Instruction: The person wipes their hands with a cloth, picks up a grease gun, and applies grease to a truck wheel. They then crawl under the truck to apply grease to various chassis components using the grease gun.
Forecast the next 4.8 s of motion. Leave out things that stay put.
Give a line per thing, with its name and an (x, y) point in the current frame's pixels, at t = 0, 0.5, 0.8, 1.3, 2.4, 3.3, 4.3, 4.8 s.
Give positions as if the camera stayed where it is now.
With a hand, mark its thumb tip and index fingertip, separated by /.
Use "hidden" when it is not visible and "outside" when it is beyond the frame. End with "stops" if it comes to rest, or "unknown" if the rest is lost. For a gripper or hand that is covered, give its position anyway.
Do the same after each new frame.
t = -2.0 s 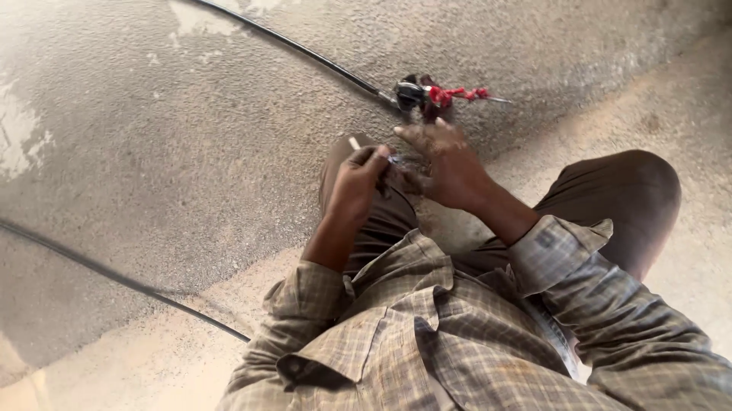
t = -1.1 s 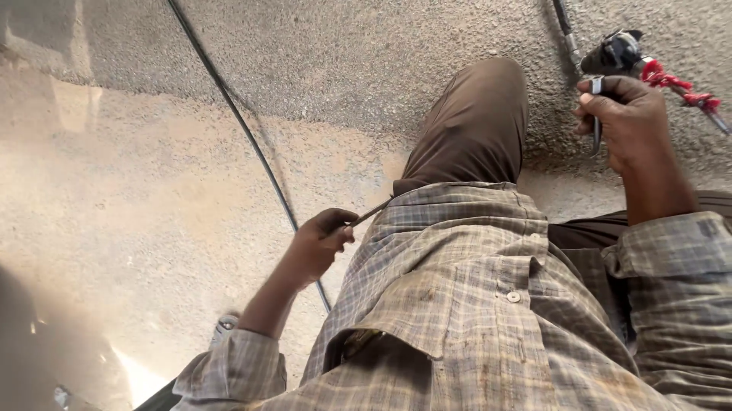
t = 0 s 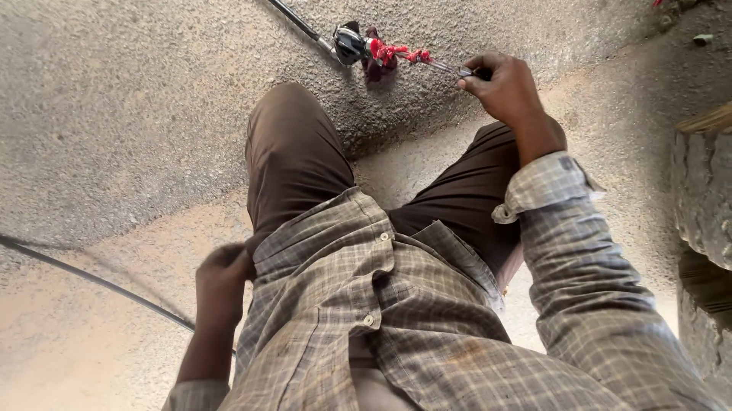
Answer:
bent metal nozzle pipe: (455, 71) (458, 72) (454, 73) (452, 79) (449, 81) (479, 90) (474, 94) (473, 94)
left hand: (253, 254)/(254, 251) (239, 158)/(231, 149) (315, 89)/(306, 60) (350, 54)/(358, 34) (349, 47)/(353, 10) (438, 75)/(444, 78) (438, 79)/(443, 72) (439, 77)/(444, 72)
right hand: (460, 85)/(466, 73) (457, 84)/(460, 76) (456, 82)/(461, 78) (452, 90)/(461, 84) (444, 93)/(456, 87) (508, 93)/(499, 98) (475, 83)/(466, 84) (473, 78)/(465, 86)

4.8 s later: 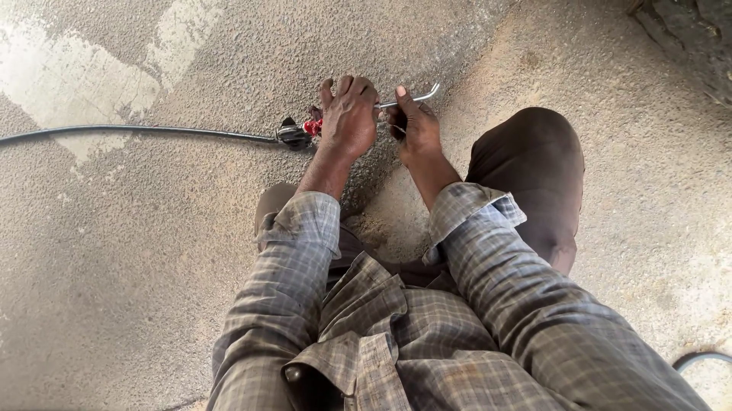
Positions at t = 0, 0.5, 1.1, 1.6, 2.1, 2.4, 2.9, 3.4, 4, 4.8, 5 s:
grease gun with hose, smeared with red grease: (301, 132) (301, 130) (301, 133) (297, 130) (294, 129) (297, 129) (291, 133) (296, 131) (297, 124) (292, 118) (304, 119)
bent metal nozzle pipe: (409, 100) (410, 97) (409, 95) (401, 97) (400, 93) (398, 94) (400, 104) (397, 99) (399, 97) (393, 85) (410, 72)
left hand: (373, 107)/(375, 100) (369, 102)/(372, 101) (376, 113)/(374, 102) (376, 108)/(371, 109) (376, 107)/(370, 103) (373, 105)/(372, 105) (362, 115)/(353, 75) (377, 112)/(373, 108) (378, 106)/(372, 109) (292, 131)/(276, 117) (311, 132)/(297, 127)
right hand: (400, 90)/(399, 99) (400, 92)/(402, 100) (402, 93)/(399, 97) (430, 78)/(424, 83) (414, 84)/(422, 93) (422, 80)/(424, 100) (427, 82)/(416, 96) (420, 82)/(420, 100) (416, 81)/(417, 102) (342, 143)/(347, 142) (324, 157)/(339, 140)

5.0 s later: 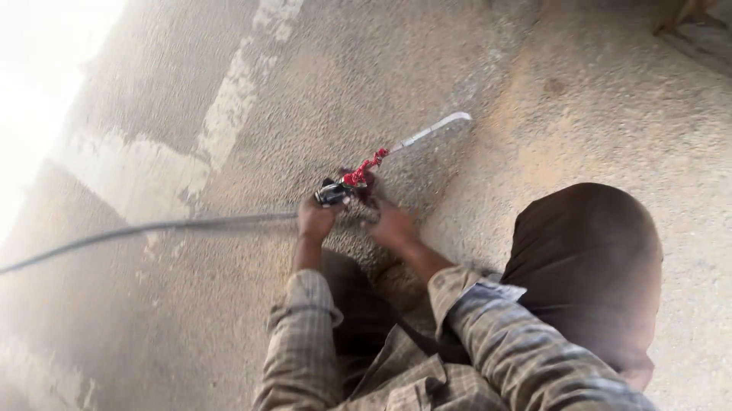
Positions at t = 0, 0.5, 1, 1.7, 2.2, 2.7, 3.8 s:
grease gun with hose, smeared with red grease: (339, 191) (440, 163) (436, 181) (415, 178) (436, 154) (423, 179) (371, 193)
bent metal nozzle pipe: (435, 128) (512, 70) (422, 80) (388, 39) (445, 9) (302, 36) (216, 89)
maroon cloth rag: (366, 192) (363, 187) (361, 184) (306, 121) (278, 110) (226, 111) (230, 117)
left hand: (346, 200)/(333, 195) (397, 171)/(387, 175) (341, 192)/(336, 192) (292, 119)/(281, 127) (227, 33)/(229, 35) (155, 3)/outside (158, 94)/(144, 85)
right hand: (362, 222)/(374, 203) (415, 174)/(428, 164) (432, 217)/(434, 202) (414, 207)/(423, 187) (414, 167)/(446, 143) (437, 162)/(416, 151) (394, 206)/(369, 149)

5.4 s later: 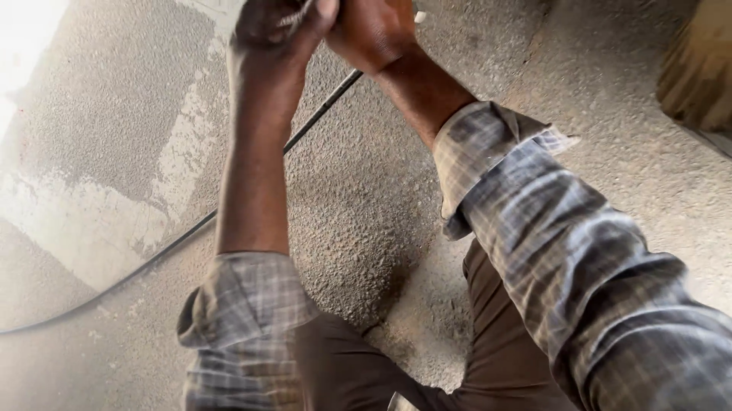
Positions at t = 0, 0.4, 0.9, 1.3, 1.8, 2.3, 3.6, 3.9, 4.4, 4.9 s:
left hand: (332, 6)/outside outside outside outside outside outside outside outside outside outside

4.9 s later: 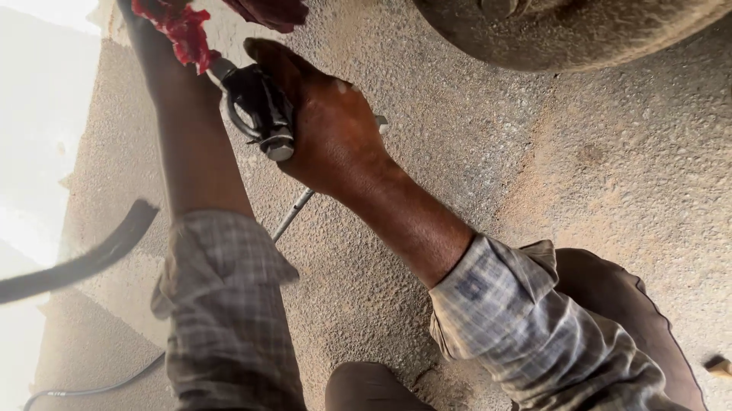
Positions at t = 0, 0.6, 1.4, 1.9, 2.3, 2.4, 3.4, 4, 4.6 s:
maroon cloth rag: (270, 13) (209, 105) (187, 105) (183, 101) (179, 91) (182, 92) (198, 107) (207, 110) (212, 112)
left hand: outside outside outside/(87, 35) outside/(91, 24) outside/(89, 20) outside/(87, 19) outside/(114, 33) (120, 3)/(124, 33) (127, 17)/(134, 39)
right hand: (268, 113)/(258, 37) (271, 129)/(270, 58) (260, 128)/(270, 64) (269, 131)/(270, 62) (274, 127)/(272, 56) (274, 126)/(272, 60) (278, 135)/(289, 80) (283, 136)/(289, 73) (285, 127)/(283, 67)

